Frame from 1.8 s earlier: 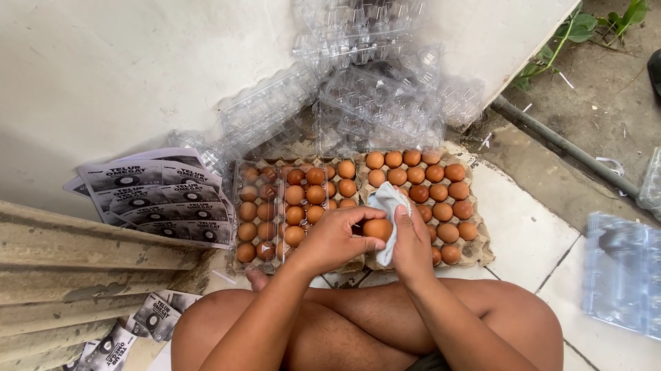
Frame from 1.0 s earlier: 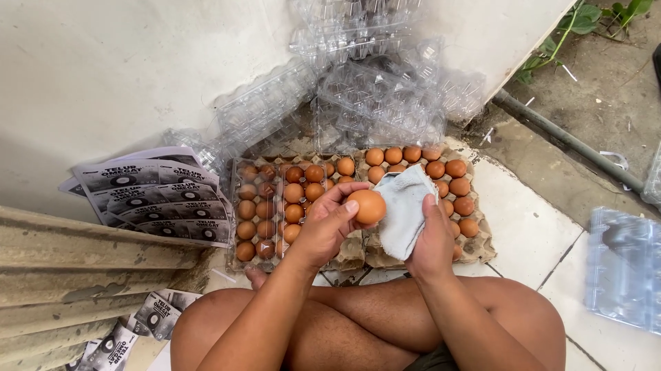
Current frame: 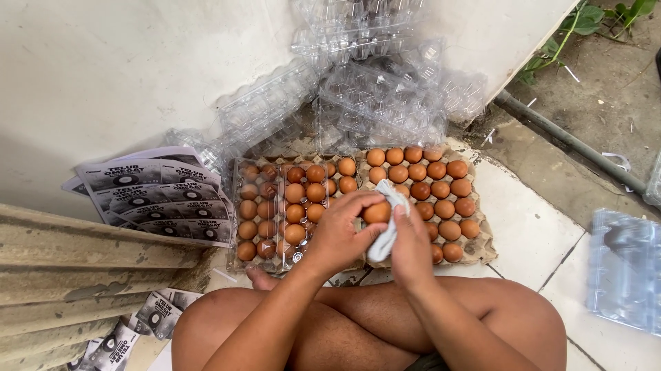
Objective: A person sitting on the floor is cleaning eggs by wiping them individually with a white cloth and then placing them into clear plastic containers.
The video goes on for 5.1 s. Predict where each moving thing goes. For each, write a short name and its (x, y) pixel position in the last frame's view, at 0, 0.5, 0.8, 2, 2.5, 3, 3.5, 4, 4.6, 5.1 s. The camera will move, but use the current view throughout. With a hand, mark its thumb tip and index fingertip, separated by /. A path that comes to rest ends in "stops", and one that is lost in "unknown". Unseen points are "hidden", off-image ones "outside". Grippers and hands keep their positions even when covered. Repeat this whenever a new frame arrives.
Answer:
white cloth: (389, 216) (413, 197) (407, 204) (397, 207) (391, 209) (400, 199) (444, 180) (467, 177) (486, 171) (477, 170)
brown egg: (376, 212) (378, 216) (358, 209) (354, 211) (344, 211) (313, 197) hidden hidden (313, 233) (313, 233)
left hand: (384, 227)/(382, 199) (365, 211)/(376, 191) (352, 209)/(366, 189) (360, 232)/(357, 197) (345, 228)/(343, 194) (311, 213)/(323, 182) (312, 232)/(321, 217) (313, 227)/(319, 224) (353, 217)/(356, 202) (351, 203)/(352, 201)
right hand: (397, 207)/(390, 193) (441, 181)/(434, 169) (435, 186)/(431, 174) (421, 192)/(417, 179) (414, 193)/(410, 178) (424, 187)/(422, 176) (477, 176)/(473, 164) (503, 174)/(490, 160) (523, 169)/(507, 156) (512, 168)/(498, 159)

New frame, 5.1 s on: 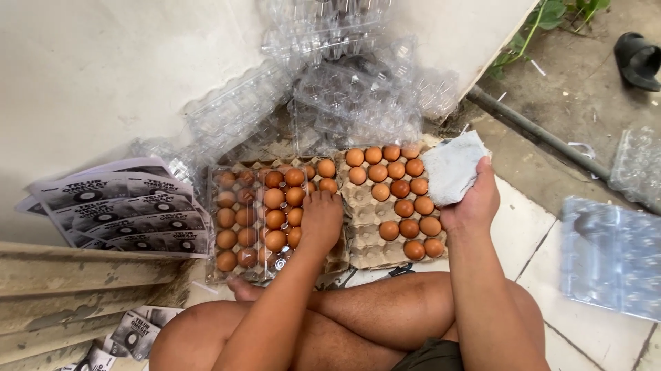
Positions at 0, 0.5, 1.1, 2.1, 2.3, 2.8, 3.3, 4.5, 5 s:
white cloth: (452, 167) (417, 178) (354, 219) (370, 211) (354, 218) (343, 223) (337, 229) (389, 197) (380, 201)
brown egg: hidden (375, 196) (348, 239) (354, 235) (340, 219) (332, 222) (325, 217) (328, 226) (327, 228)
left hand: (332, 206)/(332, 203) (380, 204)/(370, 176) (357, 249)/(352, 222) (359, 248)/(353, 217) (347, 229)/(335, 205) (342, 229)/(333, 208) (333, 224)/(327, 203) (317, 229)/(335, 202) (320, 238)/(331, 206)
right hand: (485, 163)/(471, 155) (443, 160)/(446, 152) (359, 218)/(350, 196) (363, 218)/(384, 179) (341, 231)/(355, 197) (347, 228)/(343, 204) (335, 233)/(334, 206) (411, 193)/(402, 182) (398, 196)/(391, 189)

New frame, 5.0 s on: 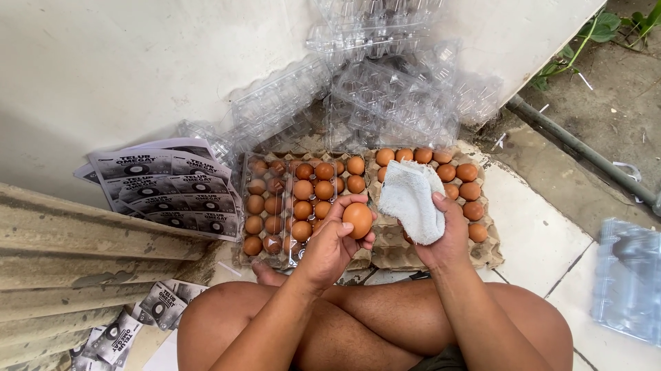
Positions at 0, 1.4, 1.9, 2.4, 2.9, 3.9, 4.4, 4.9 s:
white cloth: (412, 199) (403, 203) (401, 205) (399, 208) (394, 211) (372, 216) (370, 220) (403, 202)
brown egg: (357, 220) (355, 220) (353, 218) (348, 219) (343, 219) (343, 220) (341, 218) (354, 214)
left hand: (350, 229)/(363, 199) (352, 246)/(359, 203) (361, 222)/(357, 202) (363, 219)/(353, 200) (356, 215)/(345, 199) (374, 228)/(355, 205) (371, 233)/(348, 207) (361, 230)/(351, 198)
right hand: (432, 196)/(425, 188) (423, 195)/(416, 179) (419, 197)/(414, 174) (415, 201)/(409, 176) (412, 205)/(403, 183) (365, 234)/(364, 222) (367, 237)/(373, 234) (429, 185)/(417, 185)

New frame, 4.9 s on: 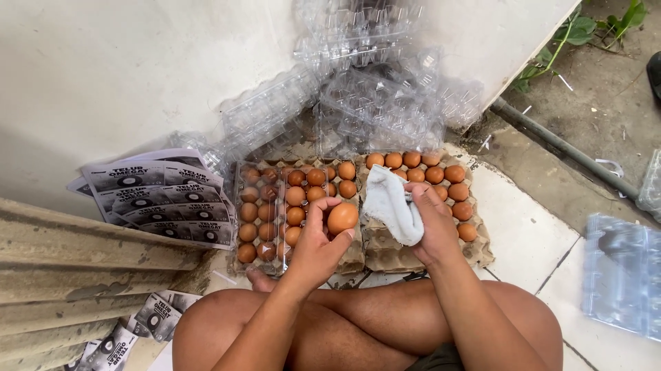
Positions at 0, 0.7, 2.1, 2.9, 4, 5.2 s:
white cloth: (391, 204) (386, 208) (373, 220) (387, 210) (367, 217) (371, 211)
brown egg: (343, 217) (337, 222) (357, 219) (350, 228) (355, 223) (363, 233)
left hand: (351, 233)/(340, 203) (357, 229)/(342, 206) (368, 234)/(355, 202) (350, 245)/(349, 209) (362, 238)/(357, 209) (371, 243)/(367, 218)
right hand: (416, 187)/(404, 187) (407, 198)/(396, 180) (378, 224)/(373, 203) (402, 203)/(399, 187) (364, 235)/(369, 205) (380, 218)/(374, 197)

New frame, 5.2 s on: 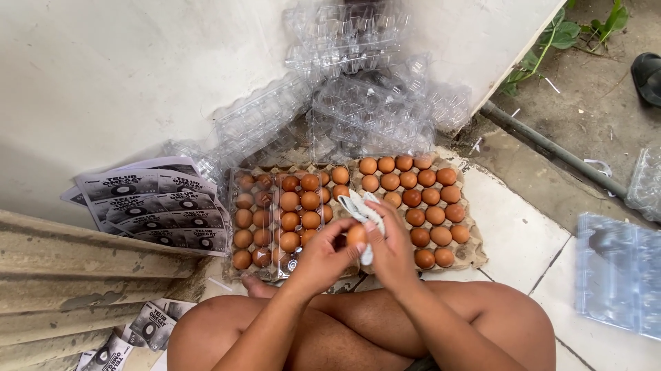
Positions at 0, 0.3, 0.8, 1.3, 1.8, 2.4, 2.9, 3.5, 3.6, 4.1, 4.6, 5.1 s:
brown egg: (356, 236) (358, 243) (357, 236) (352, 237) (353, 237) (346, 219) (354, 229) (344, 228) (347, 228) (359, 235) stops
left hand: (364, 246)/(360, 221) (365, 254)/(361, 228) (361, 249)/(360, 216) (347, 250)/(359, 221) (352, 252)/(357, 212) (346, 229)/(338, 203) (358, 238)/(349, 218) (348, 234)/(333, 214) (350, 232)/(342, 212) (364, 253)/(358, 215) (357, 255)/(366, 221) (354, 259)/(364, 219)
right hand: (372, 220)/(366, 200) (372, 221)/(367, 201) (371, 217)/(367, 198) (367, 221)/(362, 202) (367, 220)/(363, 202) (363, 230)/(364, 211) (369, 224)/(368, 204) (365, 231)/(362, 212) (366, 232)/(364, 212) (381, 219)/(378, 199) stops

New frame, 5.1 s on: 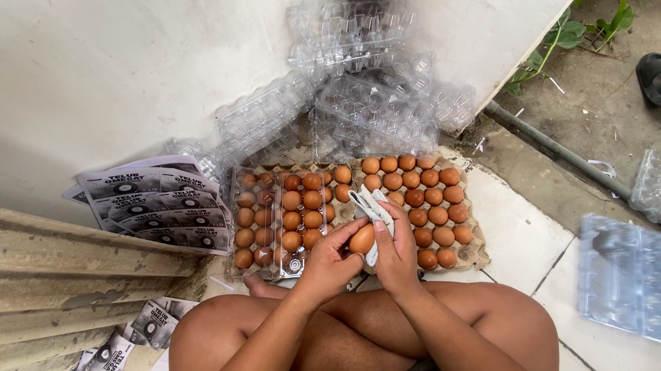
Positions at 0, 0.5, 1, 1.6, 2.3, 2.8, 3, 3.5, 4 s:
brown egg: (362, 238) (361, 239) (360, 239) (359, 235) (362, 237) (344, 224) (339, 218) (351, 223) (360, 228)
left hand: (357, 259)/(368, 219) (354, 256)/(367, 221) (352, 257)/(367, 223) (362, 255)/(358, 218) (366, 239)/(364, 216) (347, 230)/(342, 207) (340, 218)/(336, 199) (357, 231)/(344, 205) (368, 243)/(355, 210)
right hand: (382, 221)/(378, 202) (380, 222)/(376, 202) (379, 223)/(376, 204) (379, 220)/(375, 201) (380, 226)/(380, 205) (393, 214)/(393, 194) (399, 208)/(399, 191) (375, 227)/(376, 205) (371, 232)/(373, 206)

